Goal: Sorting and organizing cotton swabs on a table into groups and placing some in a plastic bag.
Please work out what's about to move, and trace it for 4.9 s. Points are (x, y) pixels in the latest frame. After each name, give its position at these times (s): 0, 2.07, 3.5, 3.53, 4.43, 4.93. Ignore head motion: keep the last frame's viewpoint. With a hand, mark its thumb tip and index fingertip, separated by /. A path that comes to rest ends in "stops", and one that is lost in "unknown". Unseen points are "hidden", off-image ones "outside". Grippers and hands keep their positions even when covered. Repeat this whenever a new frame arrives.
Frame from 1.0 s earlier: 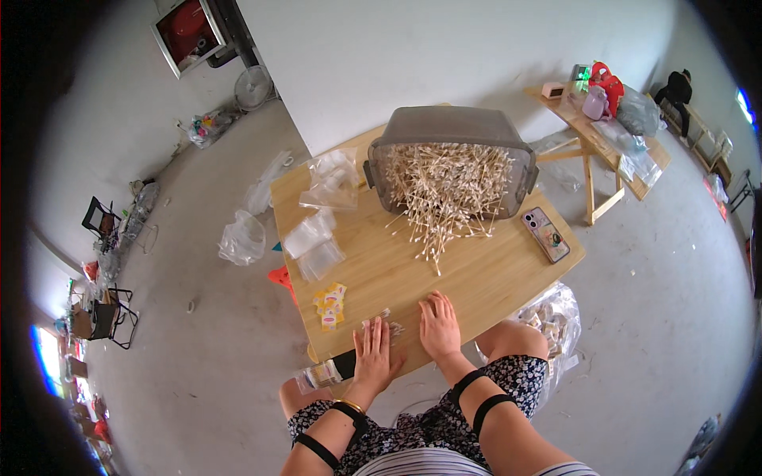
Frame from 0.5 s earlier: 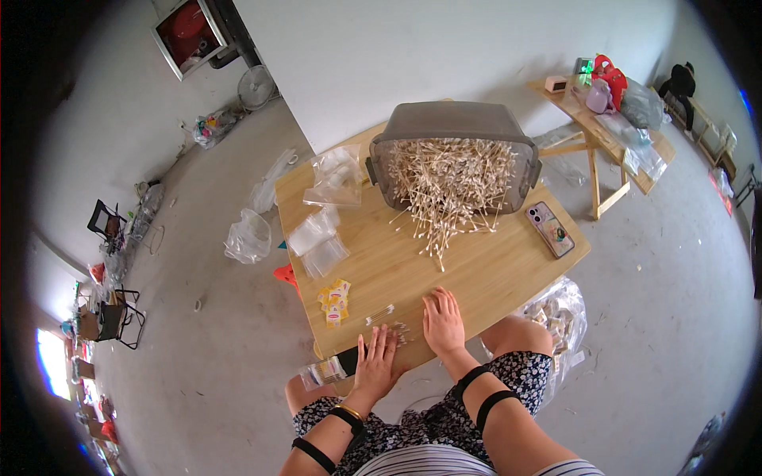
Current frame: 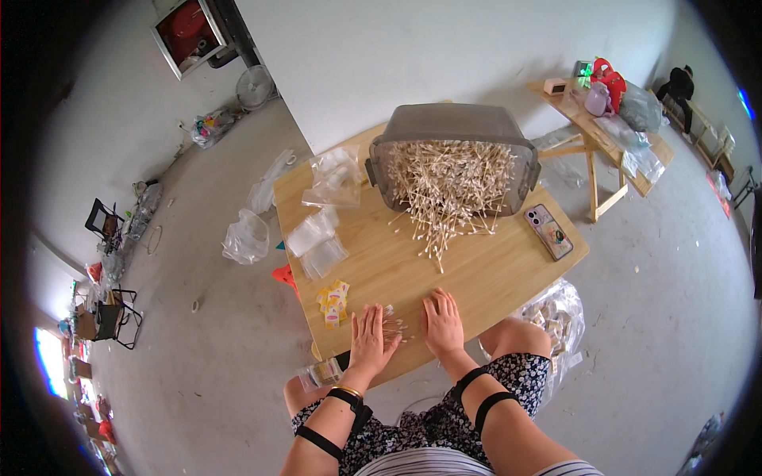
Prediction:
left hand: (400, 338)/(381, 306) (408, 344)/(382, 310) (415, 357)/(388, 325) (415, 354)/(387, 322) (410, 346)/(383, 314) (399, 346)/(383, 308)
right hand: (424, 314)/(426, 298) (400, 310)/(395, 295) unknown

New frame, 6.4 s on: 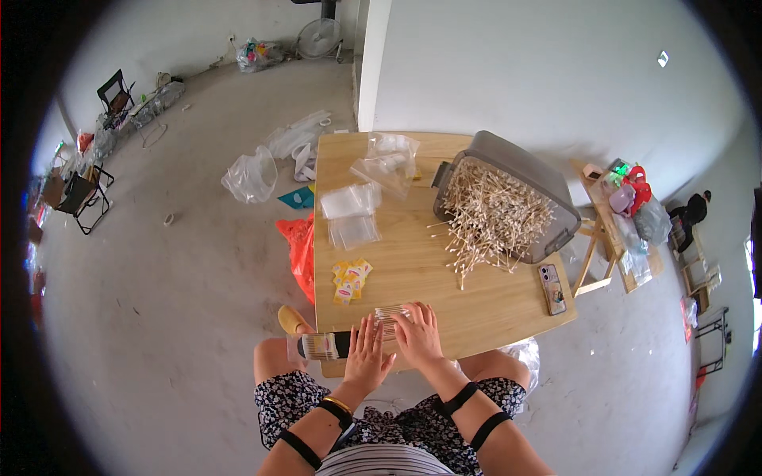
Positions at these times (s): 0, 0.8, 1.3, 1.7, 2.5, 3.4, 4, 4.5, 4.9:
bunch of aligned cotton swabs: (388, 325) (393, 331) (392, 331) (391, 333) (387, 332) (388, 337) (378, 338) (383, 340) (377, 338)
left hand: (394, 357)/(382, 323) (396, 355)/(386, 324) (394, 353)/(382, 324) (391, 355)/(373, 321) (394, 339)/(383, 317) (393, 333)/(385, 321) (390, 352)/(363, 319) (400, 358)/(383, 323) (366, 338)/(351, 312)
right hand: (397, 327)/(395, 316) (409, 340)/(406, 321) (403, 336)/(400, 319) (396, 356)/(413, 319) (380, 354)/(392, 322) (382, 356)/(403, 321) (376, 354)/(393, 319) (382, 351)/(391, 321) (373, 352)/(388, 318)

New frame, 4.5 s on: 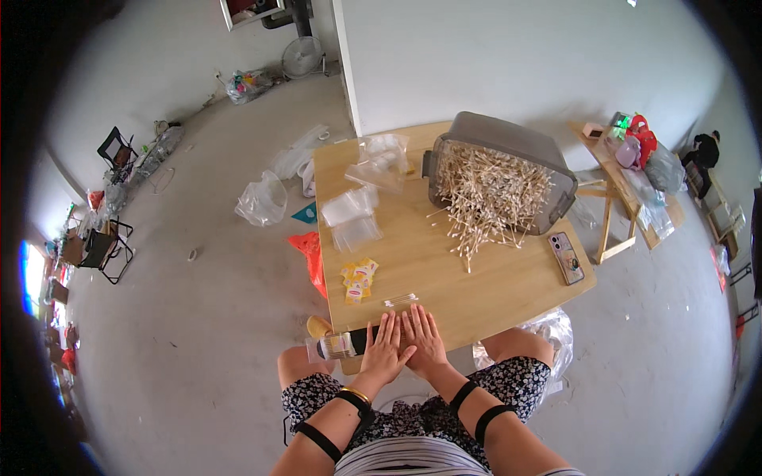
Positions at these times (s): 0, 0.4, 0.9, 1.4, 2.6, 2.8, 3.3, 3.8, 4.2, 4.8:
small clear plastic bag with yellow label: (330, 347) (330, 347) (343, 345) (342, 346) (340, 347) (340, 347) (340, 347) (332, 350) (331, 347) (283, 348)
bunch of aligned cotton swabs: (399, 333) (393, 332) (375, 339) (367, 341) (356, 343) hidden hidden hidden hidden hidden
left hand: (417, 348)/(397, 317) (380, 333)/(364, 310) (317, 331)/(321, 334) (318, 328)/(332, 338) (321, 335)/(321, 343) (322, 334)/(324, 340) (333, 344)/(332, 341) (339, 343)/(339, 345) (336, 341)/(337, 342) (289, 344)/(293, 340)
right hand: (400, 344)/(405, 313) (391, 346)/(401, 311) (378, 352)/(382, 321) (373, 353)/(372, 324) (356, 367)/(365, 325) (346, 370)/(356, 328) (358, 355)/(357, 327) (360, 353)/(354, 337) (356, 357)/(352, 348) (305, 348)/(311, 349)

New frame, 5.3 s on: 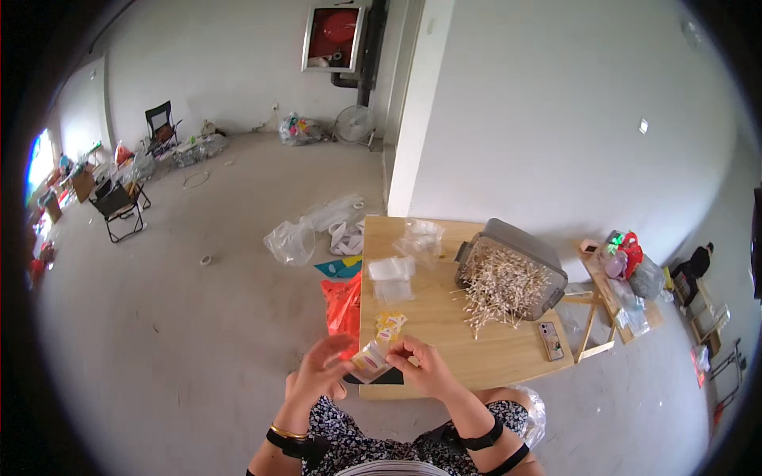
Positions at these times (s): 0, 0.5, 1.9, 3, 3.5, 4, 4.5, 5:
small clear plastic bag with yellow label: (371, 359) (419, 383) (461, 403) (442, 377) (422, 368) (402, 382) (398, 384) (412, 381)
left hand: (352, 358)/(351, 339) (428, 393)/(430, 375) (459, 413)/(468, 391) (436, 368)/(438, 361) (420, 364)/(417, 359) (406, 374)/(398, 375) (401, 378)/(393, 377) (414, 392)/(412, 384)
right hand: (389, 355)/(391, 355) (445, 392)/(446, 386) (472, 414)/(475, 394) (460, 368)/(456, 363) (430, 361)/(431, 360) (409, 375)/(414, 379) (404, 381)/(408, 381) (422, 374)/(421, 373)

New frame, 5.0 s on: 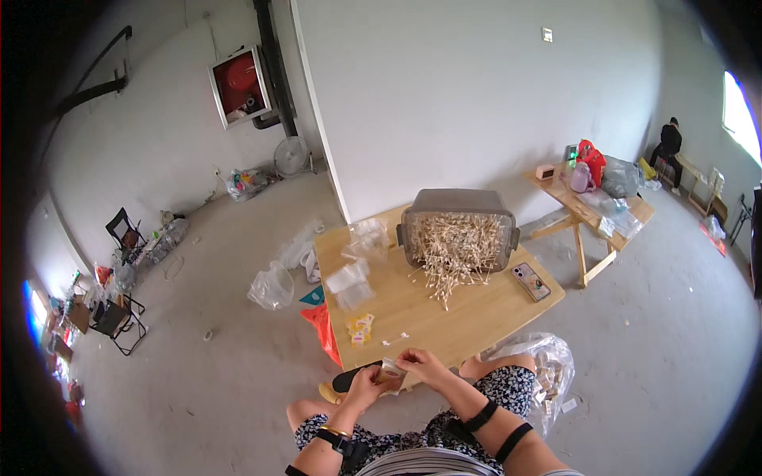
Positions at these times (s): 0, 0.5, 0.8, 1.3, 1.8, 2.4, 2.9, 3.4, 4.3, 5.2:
small clear plastic bag with yellow label: (391, 374) (392, 355) (399, 375) (567, 317) hidden hidden hidden hidden hidden hidden
handful of loose cotton swabs: hidden hidden hidden hidden hidden hidden hidden hidden (444, 292) (414, 330)
left hand: (396, 383)/(393, 376) (382, 360)/(380, 348) (409, 389)/(399, 352) (356, 379)/(348, 352) (359, 389)/(358, 373) (361, 392)/(359, 380) (372, 392)/(369, 380) (404, 385)/(393, 361) (418, 380)/(403, 354) (419, 358)/(399, 318)
right hand: (395, 364)/(395, 363) (421, 352)/(422, 349) (412, 371)/(411, 363) (567, 330)/(565, 333) (542, 396)/(542, 406) (519, 420)/(519, 423) (514, 347)/(511, 344) (463, 333)/(461, 330) (441, 293)/(438, 288) (468, 354)/(460, 320)

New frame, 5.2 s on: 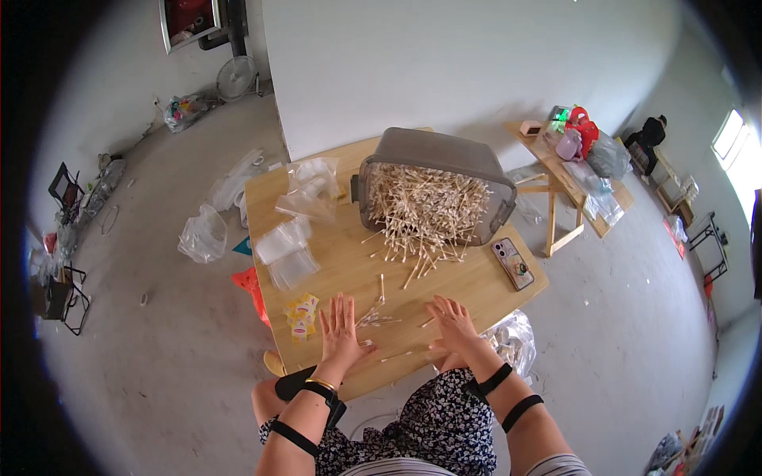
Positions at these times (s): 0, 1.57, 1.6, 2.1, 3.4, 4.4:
handful of loose cotton swabs: (379, 312) (379, 312) (379, 312) (379, 312) (371, 319) (371, 327)
left hand: (378, 350)/(354, 300) (401, 411)/(406, 403) (407, 414)/(412, 405) (413, 445)/(425, 434) (367, 351)/(354, 322) (363, 346)/(355, 321)
right hand: (434, 343)/(428, 304) (433, 361)/(431, 359) (432, 371)/(429, 369) (446, 409)/(437, 406) (417, 362)/(412, 362) (382, 293)/(385, 291)

